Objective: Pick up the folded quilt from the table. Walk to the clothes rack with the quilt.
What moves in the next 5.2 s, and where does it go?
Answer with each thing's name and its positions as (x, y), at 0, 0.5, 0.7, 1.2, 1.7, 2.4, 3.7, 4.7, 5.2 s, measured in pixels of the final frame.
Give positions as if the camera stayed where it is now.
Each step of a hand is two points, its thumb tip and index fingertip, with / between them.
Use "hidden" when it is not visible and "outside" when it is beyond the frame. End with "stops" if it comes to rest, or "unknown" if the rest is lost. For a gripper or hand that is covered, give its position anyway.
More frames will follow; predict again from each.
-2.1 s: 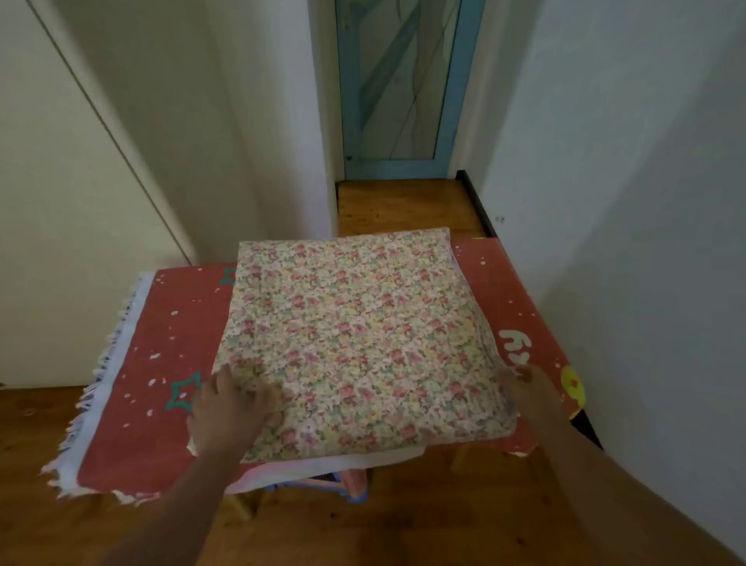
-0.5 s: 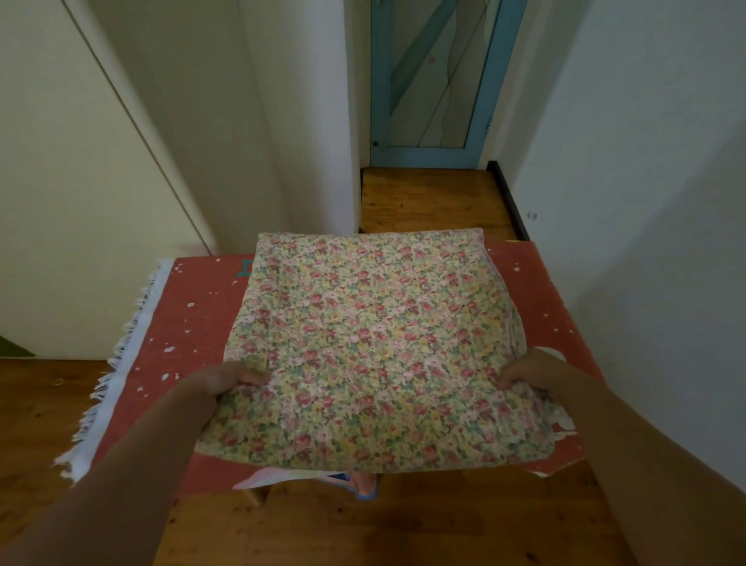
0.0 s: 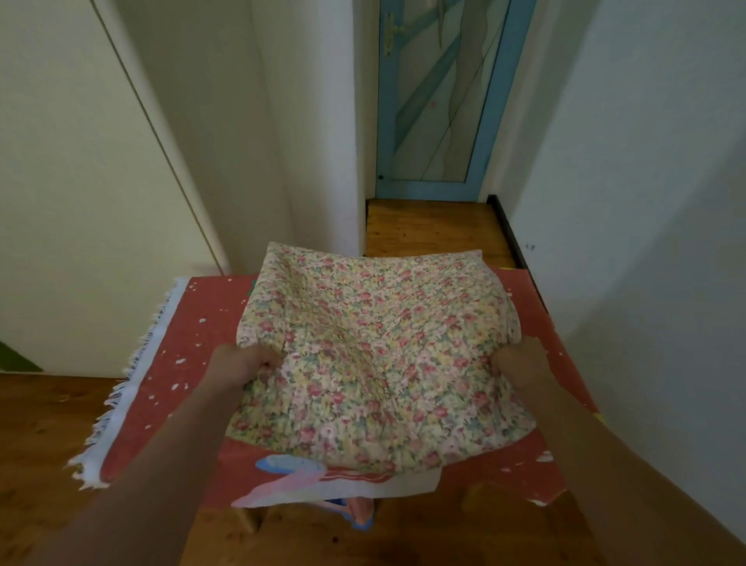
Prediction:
floral quilt: (379, 356) (347, 324) (317, 312) (173, 314) outside outside outside hidden hidden
left hand: (278, 361)/(274, 366) (229, 331)/(218, 310) (179, 325)/(161, 298) outside outside unknown
right hand: (491, 365)/(492, 352) (479, 320)/(470, 300) (454, 302)/(444, 270) (275, 269)/(278, 228) outside outside outside outside outside

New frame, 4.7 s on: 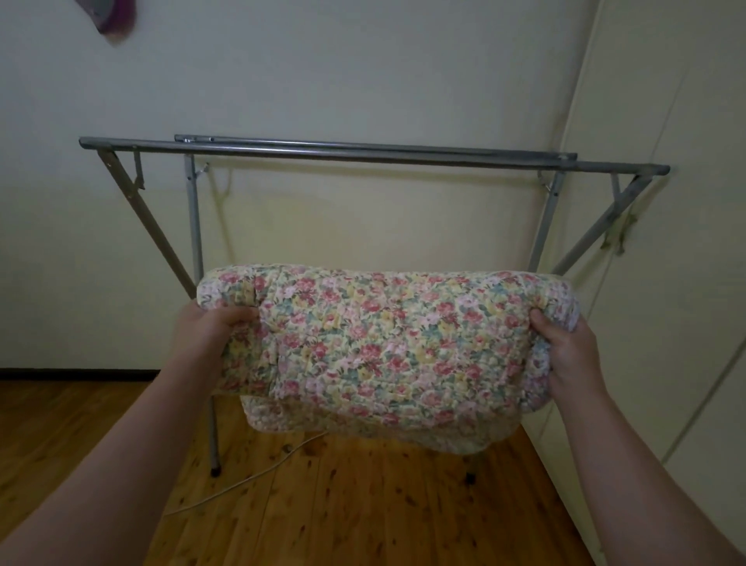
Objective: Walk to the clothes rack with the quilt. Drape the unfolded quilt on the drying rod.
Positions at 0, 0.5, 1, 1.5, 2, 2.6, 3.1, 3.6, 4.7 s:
floral quilt: (385, 348) (408, 278) (391, 257) (370, 242) (376, 238) (392, 237) (361, 233) (347, 245) (367, 221)
left hand: (259, 311)/(243, 299) (315, 248)/(301, 242) (307, 200)/(319, 221) (305, 209)/(312, 221) (322, 209)/(321, 217) (345, 186)/(341, 173) (364, 199)/(365, 183) (348, 204)/(352, 194) (336, 184)/(325, 170)
right hand: (527, 312)/(534, 295) (508, 255)/(513, 242) (469, 236)/(475, 223) (441, 218)/(448, 209) (441, 216)/(445, 208) (465, 214)/(478, 234) (414, 196)/(411, 182) (365, 203)/(342, 189) (436, 144)/(433, 137)

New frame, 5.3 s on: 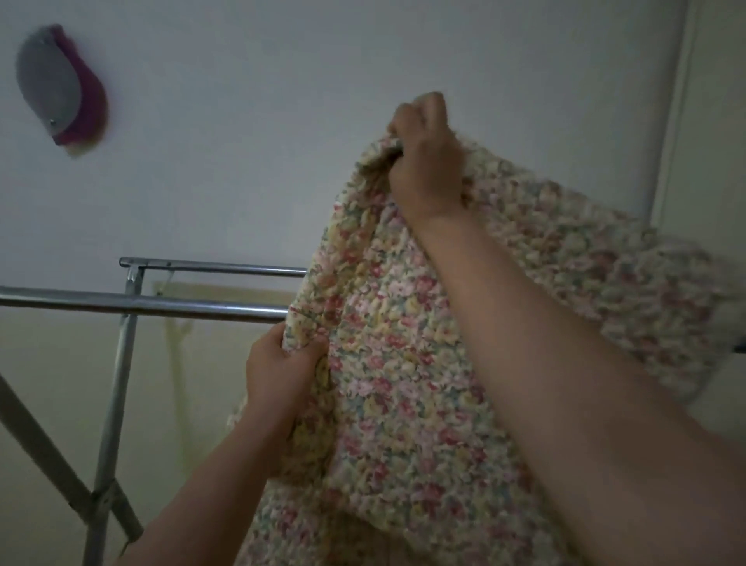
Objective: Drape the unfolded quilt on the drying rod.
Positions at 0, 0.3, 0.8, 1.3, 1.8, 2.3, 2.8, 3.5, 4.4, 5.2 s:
floral quilt: (420, 373) (413, 351) (410, 410) (444, 430) (462, 432) (466, 416) (477, 398) (479, 429) (469, 459) (478, 450)
left hand: (324, 334)/(318, 327) (327, 354)/(321, 359) (343, 342)/(335, 342) (351, 341)/(340, 344) (358, 340)/(344, 342) (347, 317)/(337, 313) (341, 272)/(329, 268) (333, 271)/(312, 289) (345, 370)/(340, 374) (348, 276)/(316, 291)
right hand: (421, 154)/(401, 138) (361, 206)/(339, 189) (349, 290)/(357, 300) (499, 317)/(503, 303) (629, 371)/(655, 362) (638, 304)/(642, 293) (596, 257)/(603, 257) (605, 286)/(625, 301) (611, 393)/(620, 389) (612, 300)/(629, 321)

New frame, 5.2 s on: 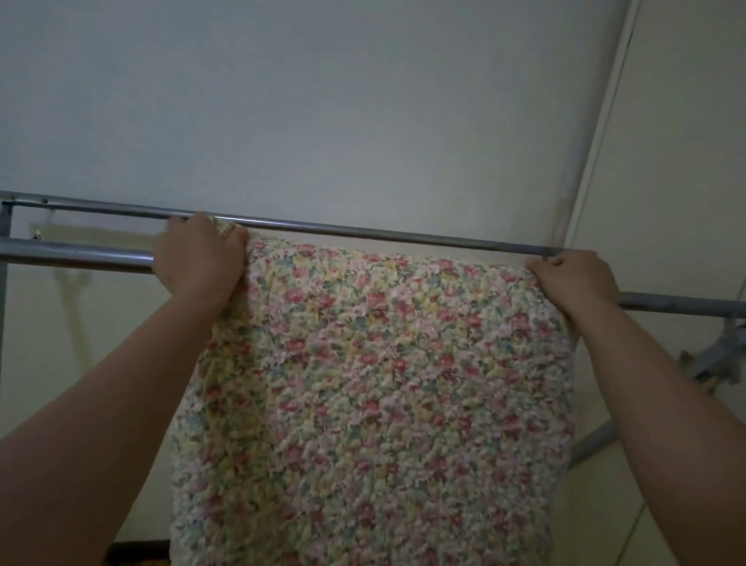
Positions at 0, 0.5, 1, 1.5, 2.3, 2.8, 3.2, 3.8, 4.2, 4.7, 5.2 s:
floral quilt: (379, 408) (360, 396) (364, 427) (389, 413) (392, 405) (395, 415) (402, 413) (418, 439) (423, 426) (415, 415) (406, 402)
left hand: (241, 221)/(204, 237) (223, 268)/(198, 290) (247, 330)/(230, 330) (287, 332)/(300, 340) (295, 377)/(289, 352) (355, 367)/(371, 386) (371, 345)/(386, 364) (426, 426)/(442, 329) (407, 320)/(430, 280) (406, 288)/(401, 290) (428, 285)/(398, 267)
right hand: (525, 257)/(539, 278) (551, 266)/(562, 264) (498, 290)/(519, 263) (470, 315)/(488, 274) (373, 415)/(371, 426) (405, 380)/(397, 361) (371, 480)/(413, 357) (505, 364)/(485, 354) (503, 344)/(488, 311) (427, 421)/(519, 330) (555, 348)/(554, 331)

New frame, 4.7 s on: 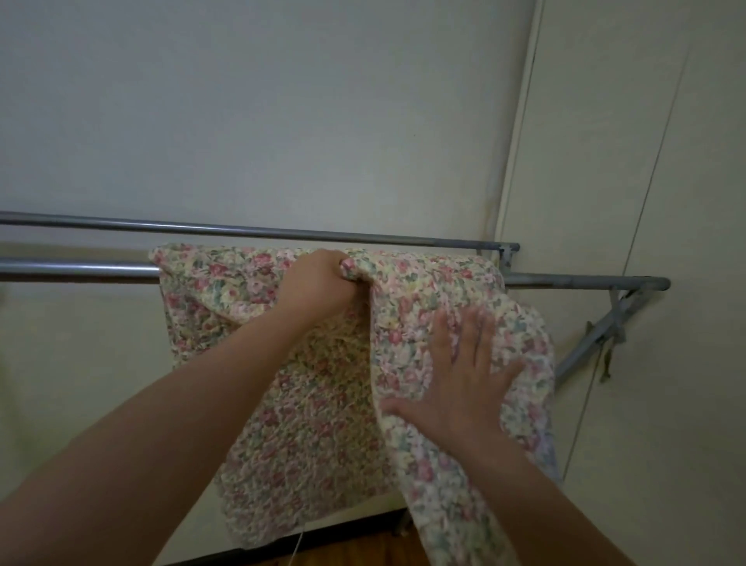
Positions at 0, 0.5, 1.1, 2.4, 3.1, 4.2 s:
floral quilt: (367, 391) (359, 382) (355, 311) (342, 330) (341, 343) (341, 376)
left hand: (353, 280)/(349, 283) (372, 276)/(344, 262) (319, 228)/(305, 239) (303, 321)/(305, 299) (296, 307)/(285, 271) (228, 292)/(172, 302)
right hand: (378, 395)/(449, 309) (479, 322)/(478, 308) (362, 124)/(351, 116) (353, 214)/(336, 178) (326, 239)/(332, 225) (400, 264)/(409, 263)

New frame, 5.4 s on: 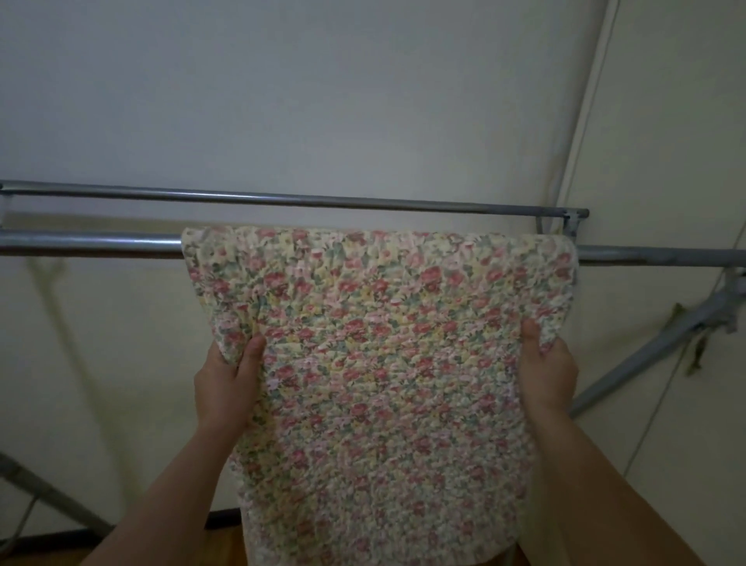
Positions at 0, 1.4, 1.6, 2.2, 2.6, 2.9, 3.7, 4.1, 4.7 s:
floral quilt: (385, 391) (393, 410) (394, 412) (386, 411) (398, 415) (398, 416) (390, 414) (399, 413) (387, 418)
left hand: (256, 335)/(235, 339) (240, 310)/(236, 320) (243, 324)/(238, 349) (251, 329)/(245, 326) (228, 287)/(240, 300) (244, 325)/(242, 358) (241, 297)/(245, 299) (227, 276)/(241, 298) (212, 259)/(225, 279)
right hand: (533, 320)/(535, 355) (553, 304)/(549, 334) (551, 321)/(554, 354) (537, 333)/(546, 325) (572, 279)/(566, 286) (573, 290)/(575, 297) (548, 289)/(546, 293) (560, 283)/(555, 296) (548, 289)/(546, 293)

